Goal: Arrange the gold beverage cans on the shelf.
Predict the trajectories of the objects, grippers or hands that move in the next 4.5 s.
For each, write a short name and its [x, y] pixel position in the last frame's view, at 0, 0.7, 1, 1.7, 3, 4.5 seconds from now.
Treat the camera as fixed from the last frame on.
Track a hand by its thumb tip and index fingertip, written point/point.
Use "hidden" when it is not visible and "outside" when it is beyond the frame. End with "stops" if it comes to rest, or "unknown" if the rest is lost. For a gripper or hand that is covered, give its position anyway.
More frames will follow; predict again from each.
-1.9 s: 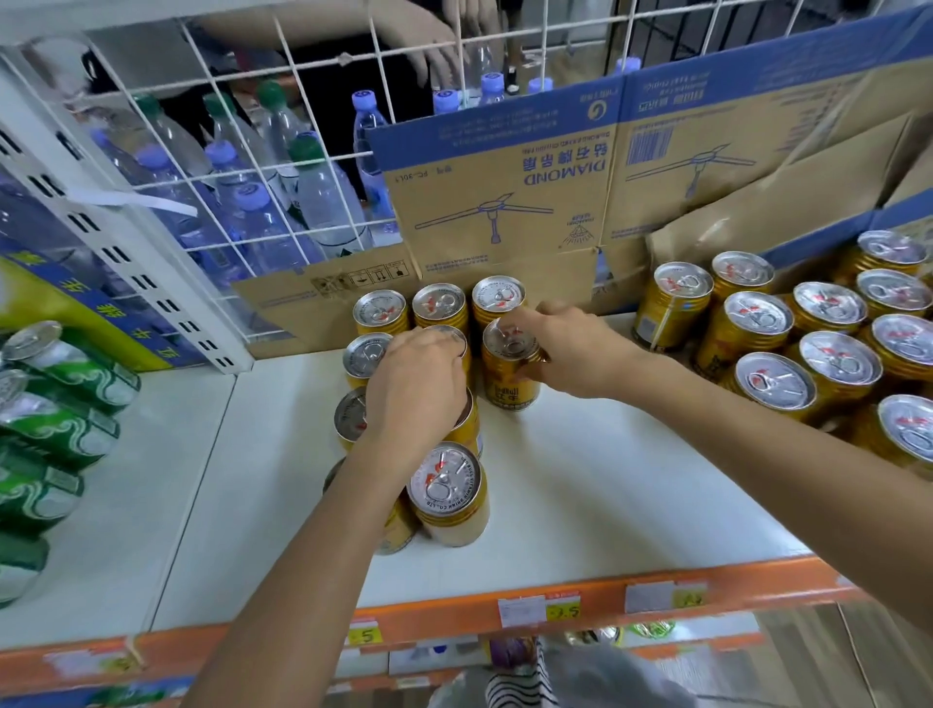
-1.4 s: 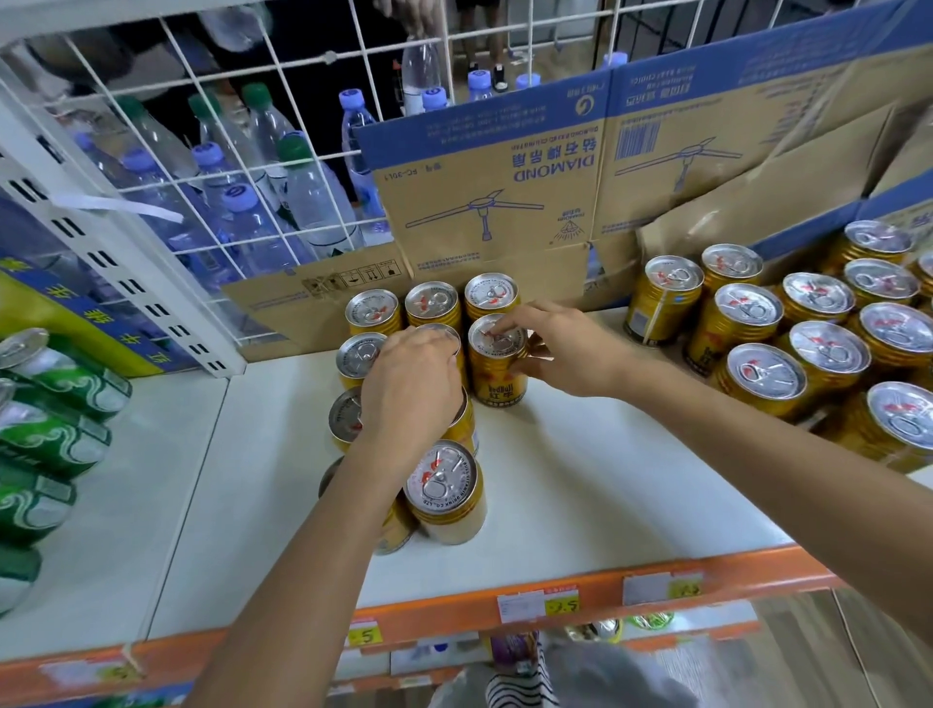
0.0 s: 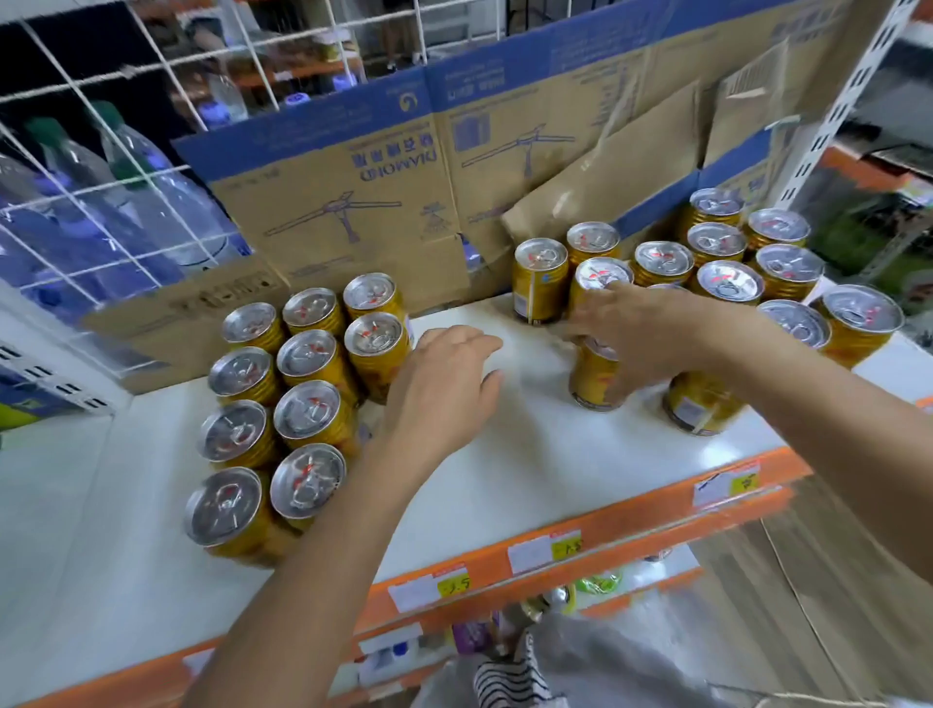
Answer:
gold beverage can: [599, 369] [425, 411] [398, 417] [385, 418] [396, 400] [396, 400]
gold beverage can: [706, 400] [706, 400] [706, 400] [706, 400] [681, 394] [407, 471]
left hand: [497, 365]/[497, 332] [328, 405]/[331, 388] [304, 414]/[313, 390] [305, 411]/[314, 386] [597, 407]/[592, 358] [345, 470]/[336, 472]
right hand: [596, 384]/[554, 328] [437, 412]/[387, 353] [418, 416]/[356, 364] [408, 424]/[345, 369] [692, 422]/[657, 335] [406, 498]/[370, 410]

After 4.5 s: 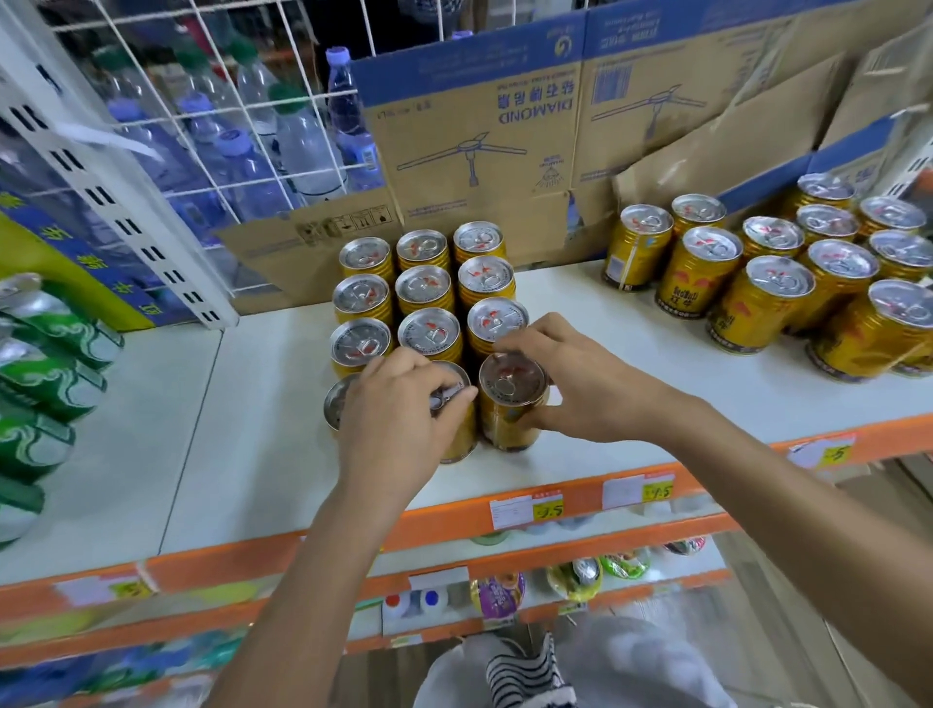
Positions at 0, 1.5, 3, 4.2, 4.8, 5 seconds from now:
gold beverage can: [637, 247] [604, 248] [545, 243] [567, 220] stops
gold beverage can: [698, 270] [698, 270] [698, 270] [698, 270] [690, 275] [613, 286]
left hand: [470, 383]/[458, 387] [483, 262]/[491, 242] [490, 259]/[486, 224] [492, 252]/[487, 225] [502, 253]/[504, 237] [502, 250]/[506, 243]
right hand: [518, 420]/[489, 336] [590, 242]/[615, 216] [538, 269]/[554, 218] [565, 251]/[554, 210] [694, 257]/[659, 241] [629, 281]/[584, 255]

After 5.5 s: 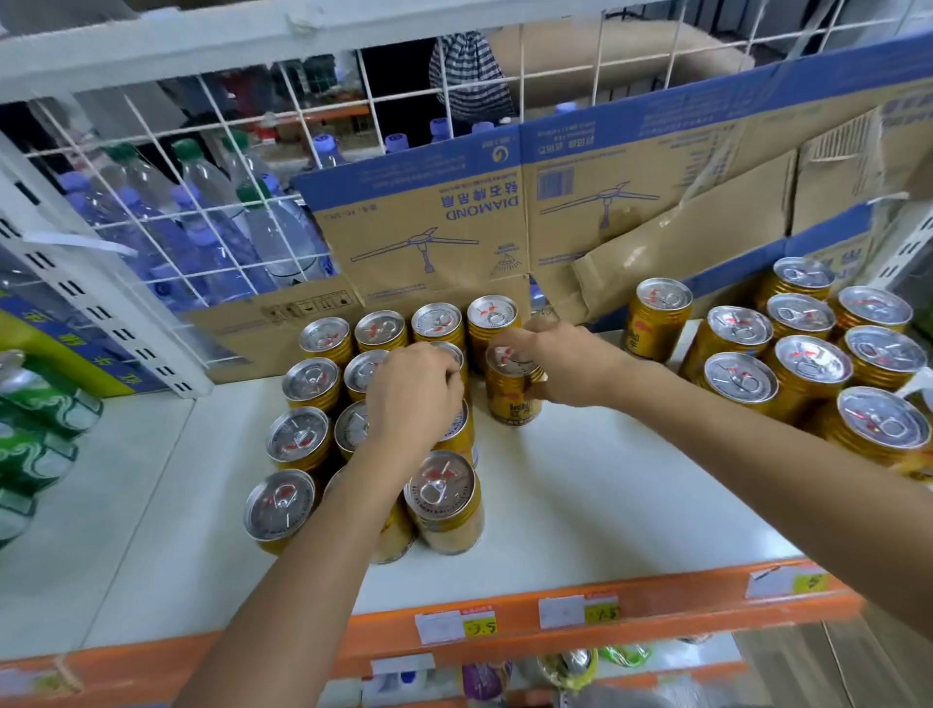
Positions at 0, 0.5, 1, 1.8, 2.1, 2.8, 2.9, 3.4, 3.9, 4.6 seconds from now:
gold beverage can: [513, 382] [497, 376] [497, 378] [499, 363] stops
gold beverage can: [733, 385] [733, 385] [733, 385] [725, 405] [595, 431] [513, 429] [512, 428] [504, 430] [515, 418] [515, 418]
gold beverage can: [867, 428] [867, 428] [867, 428] [867, 428] [867, 428] [867, 428] [867, 428] [867, 428] [867, 428] outside
left hand: [452, 361]/[454, 363] [453, 358]/[455, 359] [453, 362]/[454, 365] [493, 393]/[489, 359] [478, 413]/[475, 377] [465, 421]/[459, 399] [465, 421]/[459, 399] [464, 418]/[459, 397] [557, 409]/[551, 371] [879, 482]/[859, 383]
right hand: [530, 393]/[493, 338] [510, 389]/[489, 342] [511, 390]/[490, 341] [722, 394]/[679, 355] [612, 419]/[540, 395] [535, 444]/[497, 382] [535, 445]/[498, 386] [527, 448]/[494, 388] [599, 441]/[583, 385] outside/[869, 415]

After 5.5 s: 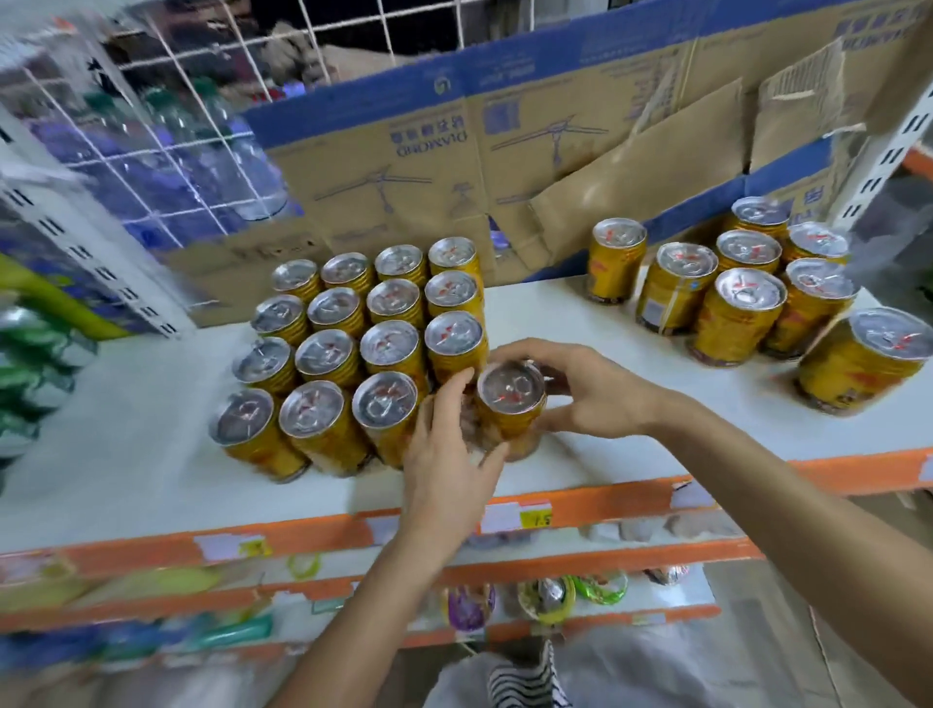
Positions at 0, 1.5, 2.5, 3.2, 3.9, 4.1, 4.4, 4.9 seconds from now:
gold beverage can: [510, 407] [459, 414] stops
gold beverage can: [615, 260] [615, 260] [615, 260] [604, 267] [519, 266] [513, 260] [510, 252] [513, 244]
left hand: [511, 442]/[474, 365] [411, 420]/[419, 379] [411, 415]/[434, 375] [484, 279]/[465, 242] [470, 263]/[458, 240] stops
right hand: [523, 425]/[487, 361] [466, 452]/[475, 386] [482, 451]/[478, 389] [603, 242]/[596, 218] [529, 273]/[500, 239] [527, 259]/[489, 242] [522, 264]/[487, 243] [523, 270]/[494, 239]

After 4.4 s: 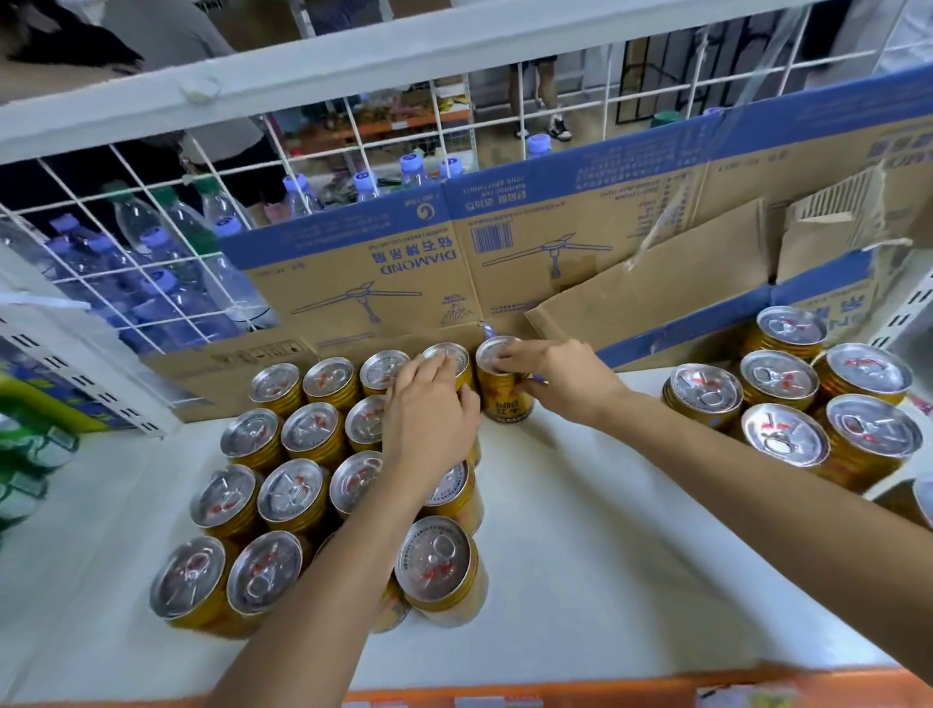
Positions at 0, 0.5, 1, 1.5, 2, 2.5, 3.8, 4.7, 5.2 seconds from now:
gold beverage can: [701, 397] [701, 397] [685, 417] [569, 435] [550, 429] [517, 422] [506, 425] [506, 409] [506, 409]
gold beverage can: [781, 439] [781, 439] [781, 439] [781, 439] [781, 439] [781, 439] [781, 439] [662, 487] [555, 511]
left hand: [463, 378]/[448, 344] [464, 379]/[449, 346] [464, 382]/[454, 352] [459, 393]/[461, 378] [459, 400]/[461, 383] [458, 400]/[460, 385] [459, 399]/[468, 369] [613, 446]/[616, 397] [462, 467]/[476, 444]
right hand: [522, 377]/[483, 352] [523, 383]/[491, 349] [668, 427]/[657, 370] [536, 424]/[570, 374] [563, 453]/[538, 377] [520, 445]/[516, 369] [516, 446]/[522, 373] [696, 491]/[618, 432] [571, 512]/[509, 490]

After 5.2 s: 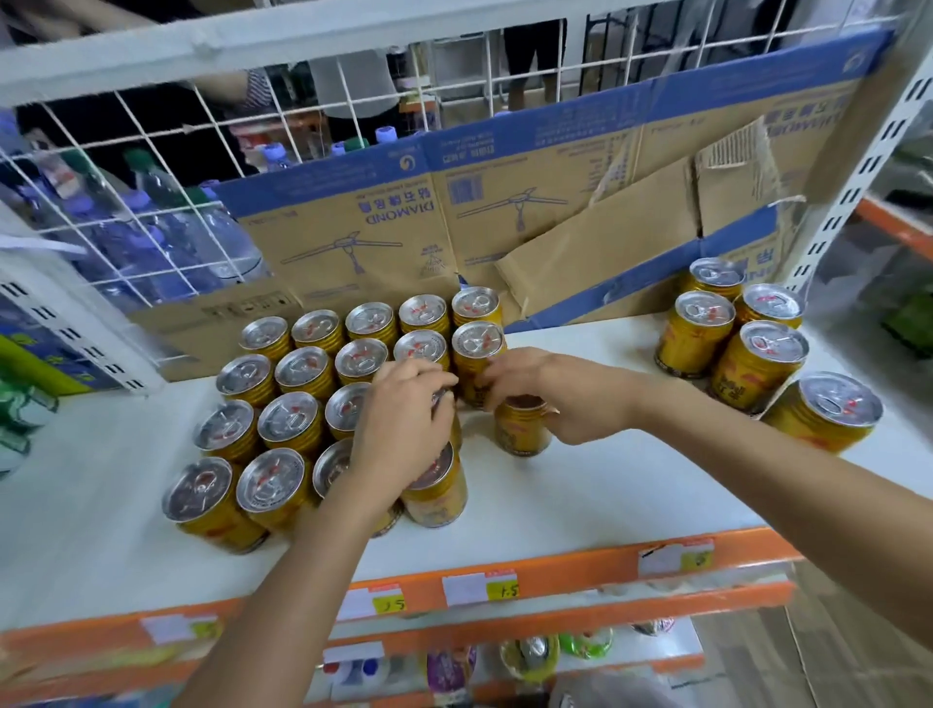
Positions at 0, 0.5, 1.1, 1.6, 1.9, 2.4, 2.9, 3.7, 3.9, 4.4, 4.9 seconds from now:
gold beverage can: [523, 420] [500, 416] [483, 414] [495, 402] stops
gold beverage can: [824, 412] [824, 412] [824, 412] [824, 412] [824, 412] [800, 430] [603, 458] [497, 466] stops
left hand: [443, 389]/[454, 372] [446, 385]/[456, 375] [451, 389]/[460, 363] [472, 378]/[482, 354] [641, 381]/[637, 350] [763, 418]/[766, 378] [546, 443]/[556, 417] [452, 479]/[444, 436] [452, 479]/[445, 437] [493, 388]/[491, 361] [521, 341]/[505, 310]
right hand: [536, 419]/[484, 405] [519, 424]/[478, 359] [504, 423]/[480, 358] [517, 418]/[508, 351] [645, 395]/[641, 349] [831, 426]/[768, 371] [611, 473]/[572, 402] [513, 484]/[485, 425] [513, 484]/[488, 430] [554, 418]/[534, 382] [692, 322]/[690, 284]

